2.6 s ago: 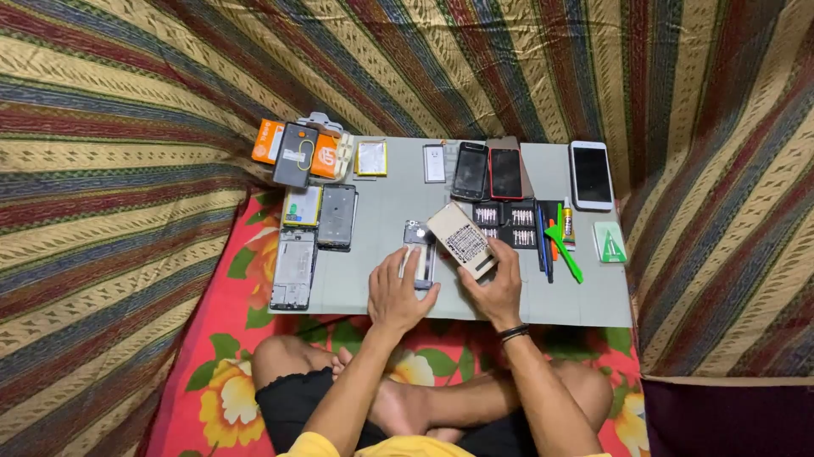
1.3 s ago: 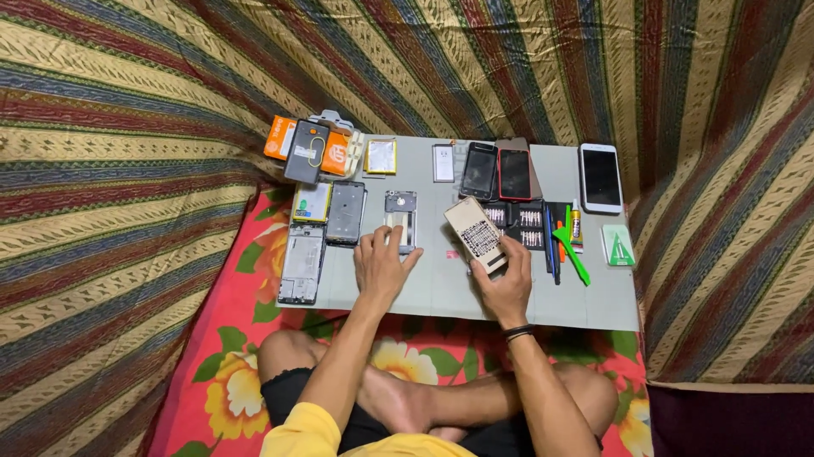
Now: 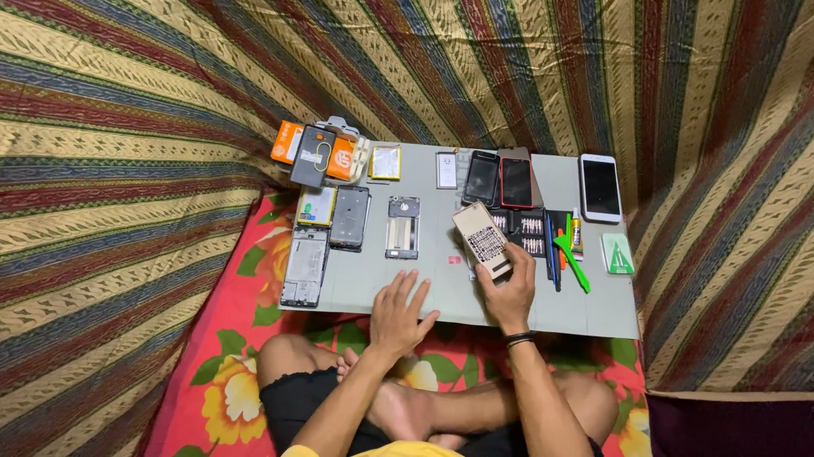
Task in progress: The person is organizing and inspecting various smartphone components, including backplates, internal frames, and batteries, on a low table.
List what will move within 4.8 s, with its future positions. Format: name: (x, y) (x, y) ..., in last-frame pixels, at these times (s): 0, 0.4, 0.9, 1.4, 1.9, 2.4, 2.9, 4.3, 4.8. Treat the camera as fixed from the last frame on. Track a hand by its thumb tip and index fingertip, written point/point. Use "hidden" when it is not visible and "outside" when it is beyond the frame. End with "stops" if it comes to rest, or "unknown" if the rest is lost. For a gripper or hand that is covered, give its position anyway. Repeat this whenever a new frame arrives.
left hand: (440, 310)/(429, 280) (417, 312)/(423, 291) (411, 326)/(417, 296) (410, 296)/(387, 268) (411, 325)/(388, 288) (413, 319)/(388, 281) (409, 326)/(386, 284) (409, 336)/(386, 297) (413, 313)/(389, 276)

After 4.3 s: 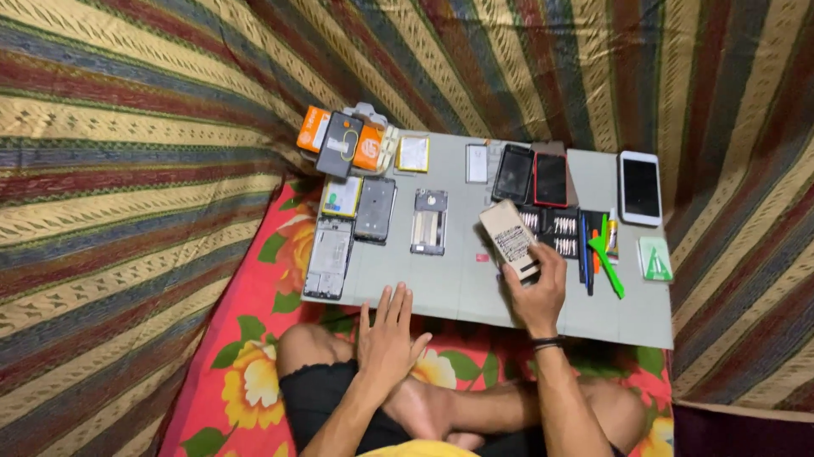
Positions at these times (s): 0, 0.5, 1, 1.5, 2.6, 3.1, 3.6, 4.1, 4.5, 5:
left hand: (431, 334)/(409, 293) (435, 311)/(412, 271) (434, 326)/(413, 288) (448, 313)/(419, 270) (476, 322)/(454, 283) (446, 296)/(426, 266) (437, 327)/(416, 290) (414, 313)/(391, 276) (419, 321)/(396, 288) (420, 310)/(398, 281)

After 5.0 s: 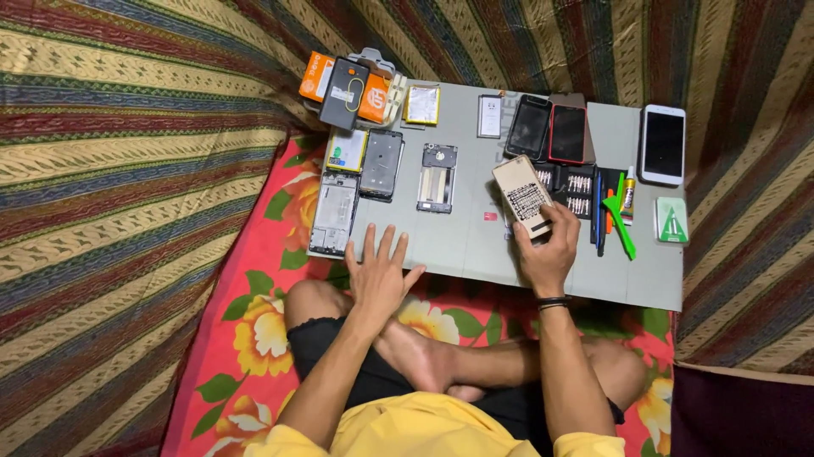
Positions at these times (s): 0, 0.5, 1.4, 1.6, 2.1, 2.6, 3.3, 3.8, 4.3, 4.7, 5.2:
gold phone back cover with printed label: (525, 197) (523, 198) (522, 198) (522, 198) (527, 198) (523, 198) (434, 247) (413, 253) (412, 251) (374, 213) (321, 208)
left hand: (424, 267)/(403, 238) (425, 276)/(403, 245) (414, 252)/(400, 240) (476, 326)/(473, 288) (467, 309)/(464, 283) (455, 286)/(424, 238) (382, 216)/(420, 196) (368, 208)/(415, 204) (374, 200)/(416, 208) (340, 167)/(362, 168) (316, 209)/(283, 205)
right hand: (513, 223)/(543, 207) (512, 225)/(541, 207) (513, 224)/(542, 208) (513, 224)/(543, 208) (516, 224)/(548, 208) (513, 225)/(545, 207) (435, 288)/(460, 251) (602, 237)/(617, 227) (612, 237)/(627, 233) (616, 240)/(628, 235) (622, 244)/(629, 240)

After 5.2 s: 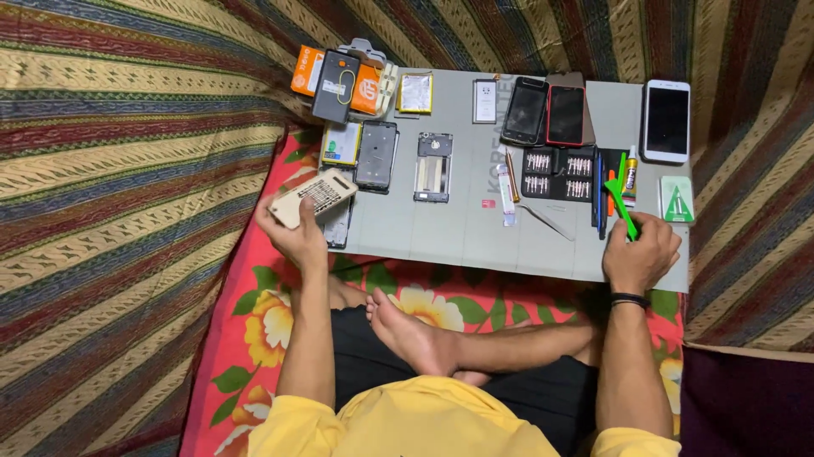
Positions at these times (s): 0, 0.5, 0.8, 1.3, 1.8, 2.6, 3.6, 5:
gold phone back cover with printed label: (314, 198) (314, 200) (324, 197) stops
left hand: (308, 199)/(275, 196) (324, 209)/(282, 209) (342, 215)/(296, 210) (326, 218)/(300, 213) (420, 217)/(404, 187) (433, 211)/(413, 174) (434, 229)/(410, 201) (434, 229)/(415, 202)
right hand: (622, 223)/(630, 218) (623, 221)/(629, 214) (622, 220)/(629, 216) (621, 222)/(628, 217) (618, 220)/(629, 214) (620, 216)/(632, 215) (596, 220)/(614, 211) (514, 202)/(519, 200)

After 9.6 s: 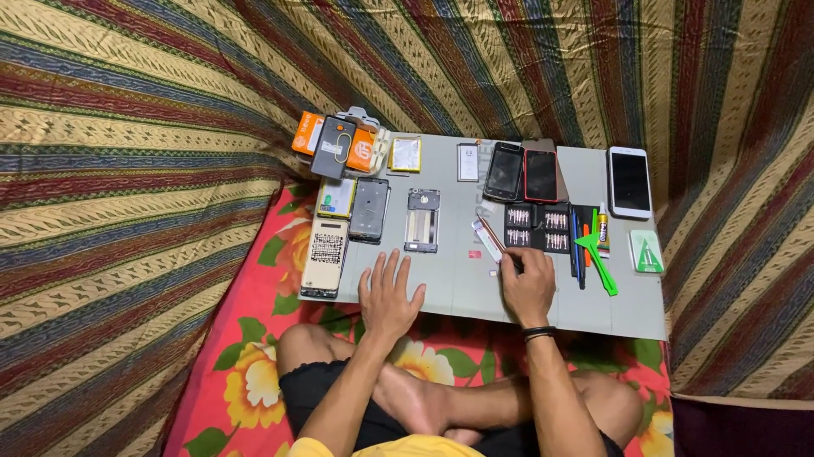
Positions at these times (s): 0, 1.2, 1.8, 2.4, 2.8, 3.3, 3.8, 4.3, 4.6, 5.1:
left hand: (424, 285)/(408, 258) (423, 284)/(407, 258) (421, 290)/(407, 269) (413, 303)/(406, 292) (412, 305)/(406, 293) (417, 308)/(407, 294) (419, 290)/(406, 278) (443, 247)/(414, 220) (439, 250)/(410, 220) (439, 251)/(403, 222)

